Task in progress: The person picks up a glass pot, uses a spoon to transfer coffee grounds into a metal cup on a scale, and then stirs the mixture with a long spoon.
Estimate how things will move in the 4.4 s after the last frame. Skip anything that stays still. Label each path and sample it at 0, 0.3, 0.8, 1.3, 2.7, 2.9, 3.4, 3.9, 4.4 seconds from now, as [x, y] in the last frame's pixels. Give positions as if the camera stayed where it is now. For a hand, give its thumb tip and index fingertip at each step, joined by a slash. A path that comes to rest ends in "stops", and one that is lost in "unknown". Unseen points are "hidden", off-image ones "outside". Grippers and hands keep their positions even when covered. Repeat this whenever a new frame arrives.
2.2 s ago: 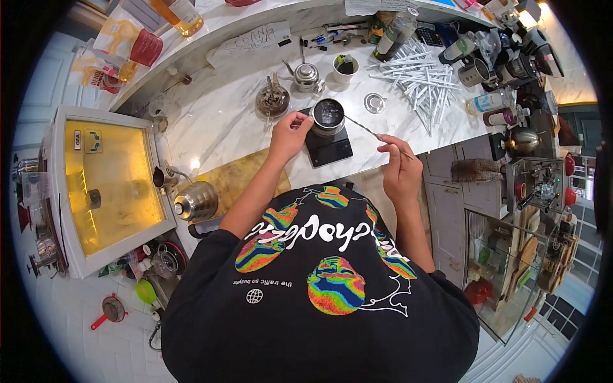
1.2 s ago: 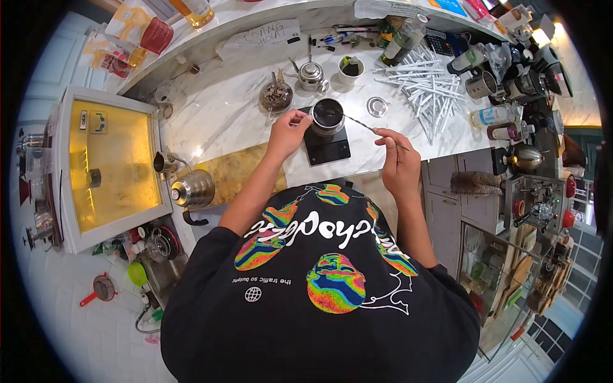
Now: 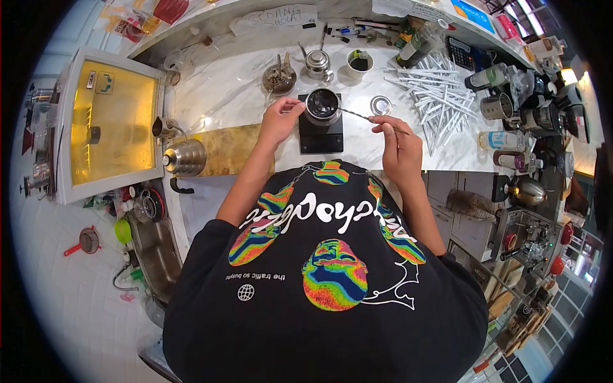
right hand: [384, 123]/[375, 117] [390, 117]/[380, 113] [391, 114]/[380, 111] [392, 106]/[381, 105] [377, 112]/[374, 108] [379, 114]/[375, 111] [377, 111]/[374, 107] [382, 114]/[377, 108] [378, 116]/[374, 112]

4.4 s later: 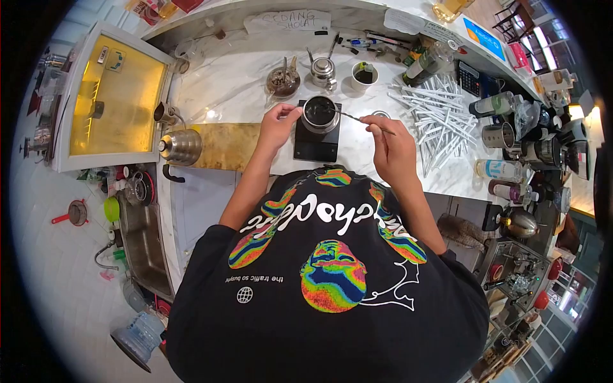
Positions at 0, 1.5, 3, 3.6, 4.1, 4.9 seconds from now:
long twisted bar spoon: [356, 119] [345, 104] [167, 103] [159, 91] stops
left hand: [301, 107]/[297, 108] [259, 139]/[259, 132] [135, 181]/[137, 176] stops
right hand: [371, 128]/[367, 124] [413, 120]/[393, 114] [149, 97]/[154, 97] [156, 92]/[165, 85] [94, 98]/[95, 88] [61, 122]/[60, 119]

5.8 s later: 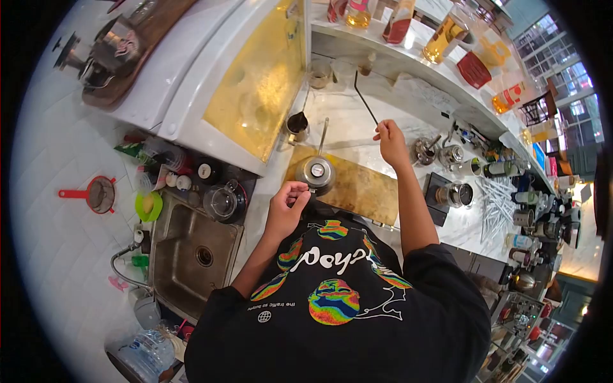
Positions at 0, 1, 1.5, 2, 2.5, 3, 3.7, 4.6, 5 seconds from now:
glass teapot of coffee grounds: [424, 150] [424, 150] [424, 150] [424, 150] [424, 150] [424, 150] [424, 152] [420, 169] [442, 165]
short metal spoon: [434, 143] [434, 143] [434, 143] [434, 143] [434, 143] [434, 143] [434, 143] [431, 163] [448, 174]
left hand: [308, 191]/[305, 185] [327, 160]/[325, 156] [323, 160]/[321, 154] [326, 181]/[326, 177] [389, 206]/[388, 203] [429, 220]/[427, 217] [422, 166]/[409, 160] [407, 172]/[405, 179] [428, 177]/[422, 184]
right hand: [379, 121]/[377, 125] [376, 99]/[379, 99] [376, 105]/[380, 101] [377, 189]/[383, 178] [405, 227]/[411, 216] [447, 236]/[450, 228] [463, 223]/[465, 217] [516, 212]/[516, 205] [478, 192]/[484, 176]

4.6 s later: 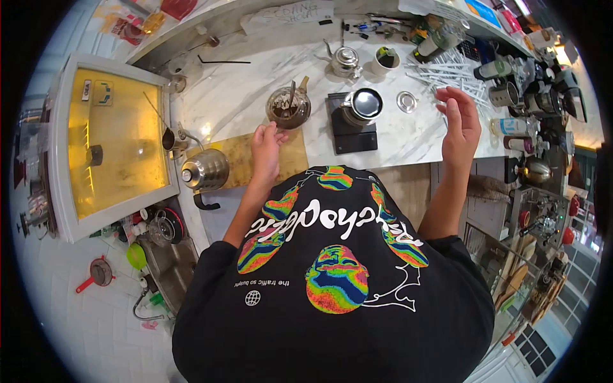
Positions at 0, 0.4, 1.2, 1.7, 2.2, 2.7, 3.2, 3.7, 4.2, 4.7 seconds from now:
glass teapot of coffee grounds: [288, 107] [271, 101] [268, 113] [277, 112] [279, 115] [278, 117] [279, 115] [315, 111] [324, 110] [311, 108]
short metal spoon: [292, 95] [293, 102] [296, 143] [306, 146] [313, 146] [318, 149] [314, 150] [349, 125] [405, 116] [409, 98]
left hand: [272, 121]/[273, 129] [254, 129]/[252, 141] [262, 153]/[254, 162] [270, 154]/[259, 166] [275, 158]/[263, 165] [272, 158]/[263, 161] [280, 159]/[268, 165] [305, 143]/[295, 156] [311, 132]/[308, 147] [299, 132]/[298, 147]
right hand: [450, 98]/[447, 86] [301, 116]/[302, 85] [318, 171]/[307, 155] [328, 172]/[324, 155] [333, 170]/[329, 156] [338, 168]/[337, 156] [341, 162]/[335, 153] [371, 119]/[358, 116] [429, 118]/[418, 112] [423, 116]/[424, 109]

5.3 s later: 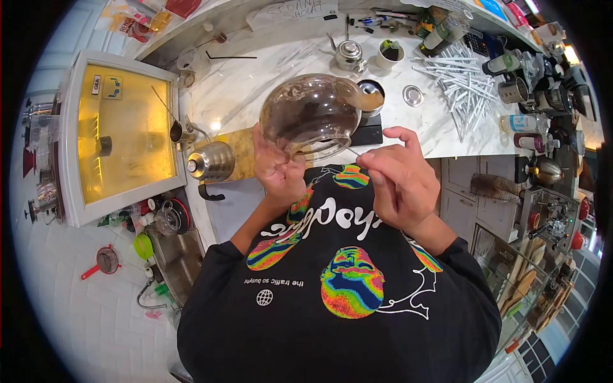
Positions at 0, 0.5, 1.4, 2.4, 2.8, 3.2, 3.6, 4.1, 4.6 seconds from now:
glass teapot of coffee grounds: [310, 116] [300, 107] [312, 84] [302, 85] [312, 96] [304, 117] [296, 126] [301, 125] [342, 99]
short metal spoon: [349, 149] [331, 138] [343, 100] [404, 81] [354, 117] [329, 153] [326, 166] [332, 165] [370, 124]
left hand: [297, 153]/[286, 158] [282, 148]/[284, 140] [304, 117]/[296, 130] [294, 113]/[289, 128] [299, 127]/[292, 139] [281, 158]/[276, 158] [286, 165]/[275, 176] [291, 161]/[284, 175] [336, 136]/[327, 149]
right hand: [364, 163]/[365, 152] [348, 158]/[347, 145] [368, 95]/[357, 93] [420, 99]/[418, 90] [396, 138]/[391, 130] [350, 170]/[345, 163] [345, 183]/[339, 176] [352, 181]/[349, 175] [400, 122]/[385, 117]

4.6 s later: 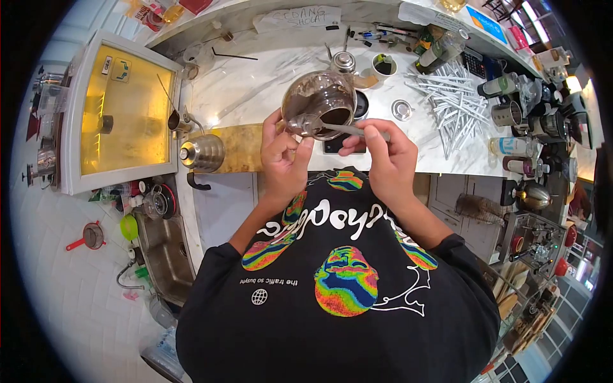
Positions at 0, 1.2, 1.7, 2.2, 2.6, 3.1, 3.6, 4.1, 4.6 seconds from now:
glass teapot of coffee grounds: [319, 104] [308, 85] [326, 92] [334, 103] [338, 101] [338, 102] [338, 107] [339, 103] [317, 95]
short metal spoon: [339, 128] hidden [401, 106] [385, 127] [382, 128] [381, 130] [377, 136] [373, 113] [392, 100]
left hand: [310, 137]/[300, 148] [305, 111]/[303, 127] [321, 126]/[314, 138] [328, 139]/[318, 147] [333, 136]/[325, 144] [332, 137]/[324, 146] [332, 141]/[324, 149] [334, 132]/[325, 142] [316, 122]/[311, 137]
right hand: [367, 128]/[355, 123] [385, 108]/[383, 101] [440, 126]/[441, 117] [396, 143]/[399, 131] [395, 146]/[398, 132] [395, 150]/[399, 137] [397, 145]/[394, 139] [394, 109]/[381, 108] [414, 100]/[403, 97]

